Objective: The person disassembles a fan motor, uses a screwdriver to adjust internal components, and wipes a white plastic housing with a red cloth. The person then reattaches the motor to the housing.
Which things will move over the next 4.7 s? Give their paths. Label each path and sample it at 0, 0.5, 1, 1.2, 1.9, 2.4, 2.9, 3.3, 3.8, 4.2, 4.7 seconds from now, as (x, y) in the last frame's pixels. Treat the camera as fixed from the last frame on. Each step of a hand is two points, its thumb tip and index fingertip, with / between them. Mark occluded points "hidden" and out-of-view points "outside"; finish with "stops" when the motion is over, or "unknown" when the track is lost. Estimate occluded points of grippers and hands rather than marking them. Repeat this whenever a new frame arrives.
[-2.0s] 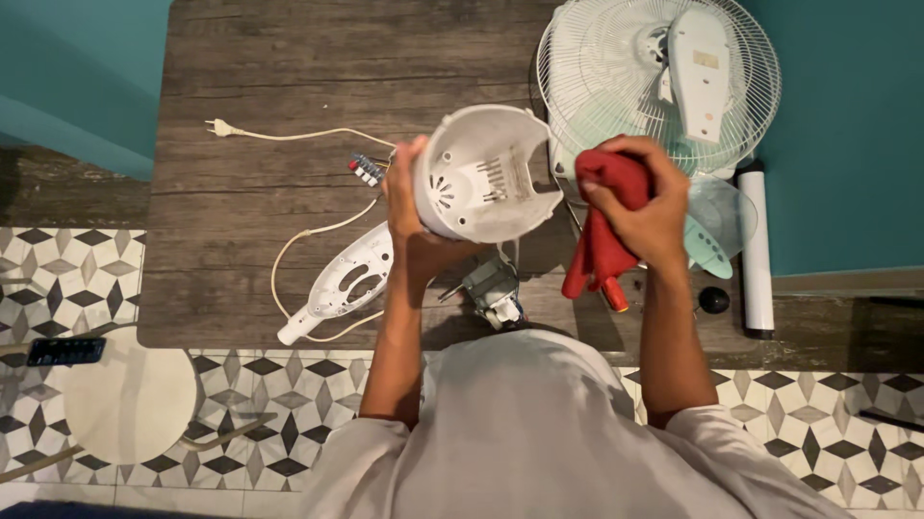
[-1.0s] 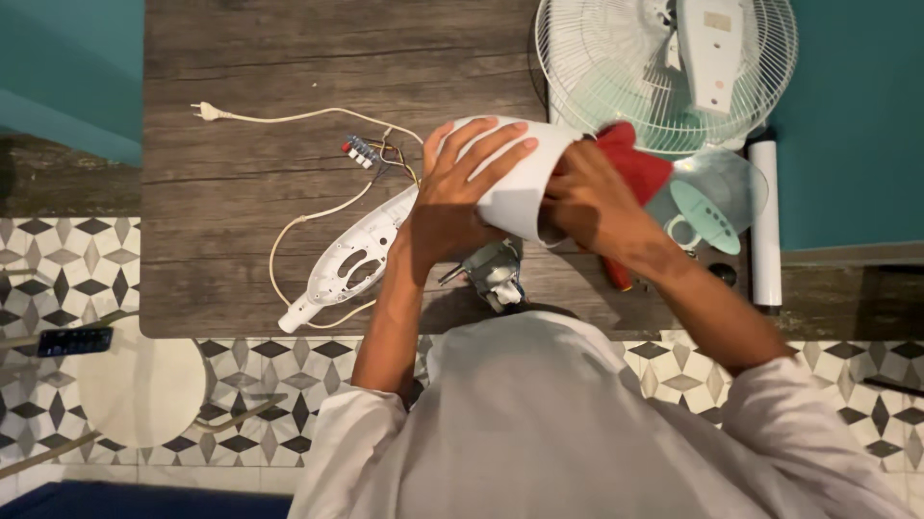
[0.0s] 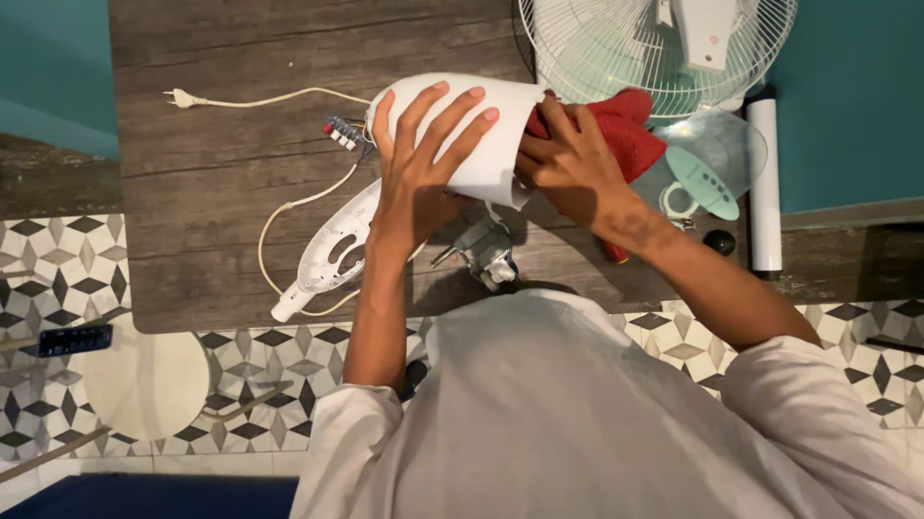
white plastic motor housing: (462, 137) (481, 136) (509, 166) (516, 165) (503, 158) (501, 167) (489, 168) (474, 161) (472, 170) (496, 179) (501, 174)
red cloth: (618, 133) (631, 110) (623, 162) (620, 153) (638, 142) (642, 180) (629, 178) (627, 189) (616, 202) (621, 212) (623, 212)
left hand: (472, 185)/(493, 115) (508, 193)/(512, 115) (528, 209)/(529, 146) (533, 213)/(521, 142) (512, 198)/(528, 152) (503, 187)/(537, 172) (486, 201)/(525, 173) (492, 218)/(505, 186) (484, 215)/(504, 202) (510, 227)/(523, 215) (511, 220)/(525, 212)
right hand: (537, 170)/(512, 149) (554, 157)/(536, 142) (588, 192)/(555, 182) (602, 180)/(579, 159) (580, 176)/(555, 156) (576, 192)/(558, 183) (556, 194)/(544, 182) (546, 194)/(544, 171) (551, 197)/(542, 180) (562, 202)/(570, 176) (574, 216)/(566, 195)

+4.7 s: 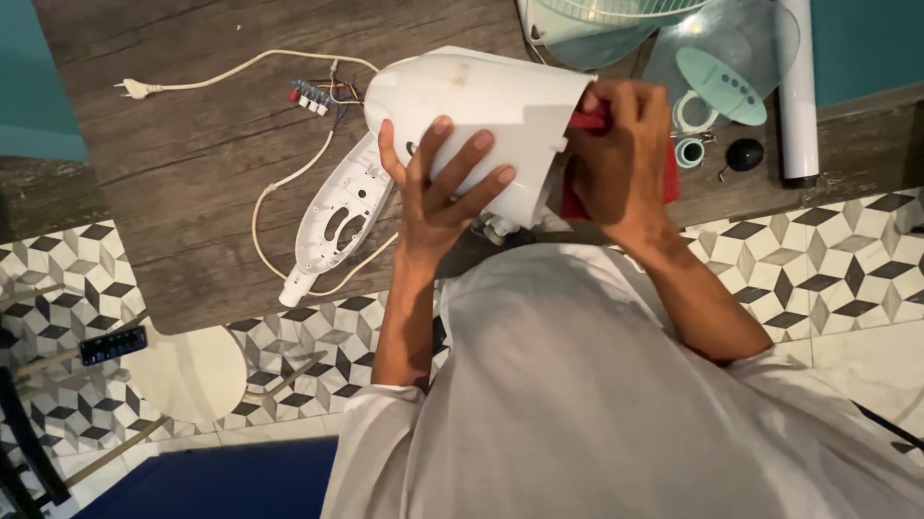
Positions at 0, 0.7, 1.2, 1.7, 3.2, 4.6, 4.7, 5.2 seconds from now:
white plastic motor housing: (479, 130) (460, 158) (372, 195) (397, 216) (397, 223) (512, 172) (511, 173) (503, 169)
red cloth: (624, 161) (579, 159) (522, 212) stops
gray metal fan motor: (498, 228) (498, 228) (498, 228) (430, 205) (408, 204) (401, 211) (402, 212) (415, 210)
left hand: (499, 179)/(510, 173) (469, 197)/(426, 163) (391, 224)/(334, 200) (411, 235)/(361, 195) (405, 277)/(363, 204) (509, 220)/(459, 138) stops
right hand: (570, 166)/(558, 143) (574, 144)/(578, 114) (521, 174)/(519, 152) (467, 194)/(459, 150) (496, 127)/(495, 134) (513, 108)/(519, 112) (515, 117)/(518, 124) (525, 149)/(502, 156)

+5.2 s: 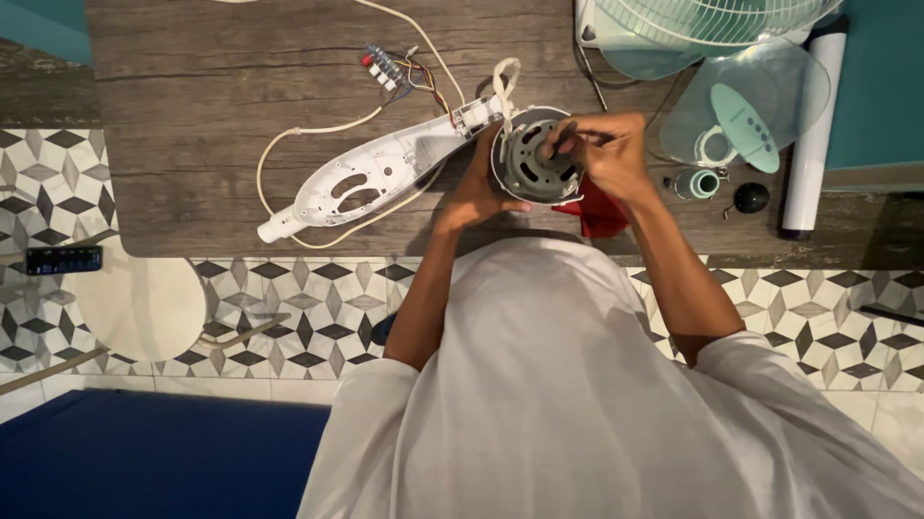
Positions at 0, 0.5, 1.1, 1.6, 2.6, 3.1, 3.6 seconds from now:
white plastic motor housing: (539, 159) (535, 157) (547, 162) (539, 162) (533, 147) (573, 149) (581, 150)
gray metal fan motor: (539, 157) (531, 159) (539, 166) (532, 164) (530, 156) (585, 149) (581, 152)
left hand: (531, 212)/(502, 121) (530, 211)/(499, 121) (537, 218)/(517, 119) (536, 211)/(508, 119) (570, 193)/(483, 133) (554, 214)/(533, 164) (515, 157)/(513, 131)
right hand: (577, 140)/(555, 142) (572, 156)/(537, 154) (592, 96)/(584, 77) (547, 104)/(533, 91) (612, 126)/(610, 103) (555, 178)/(629, 127) (566, 197)/(618, 111)

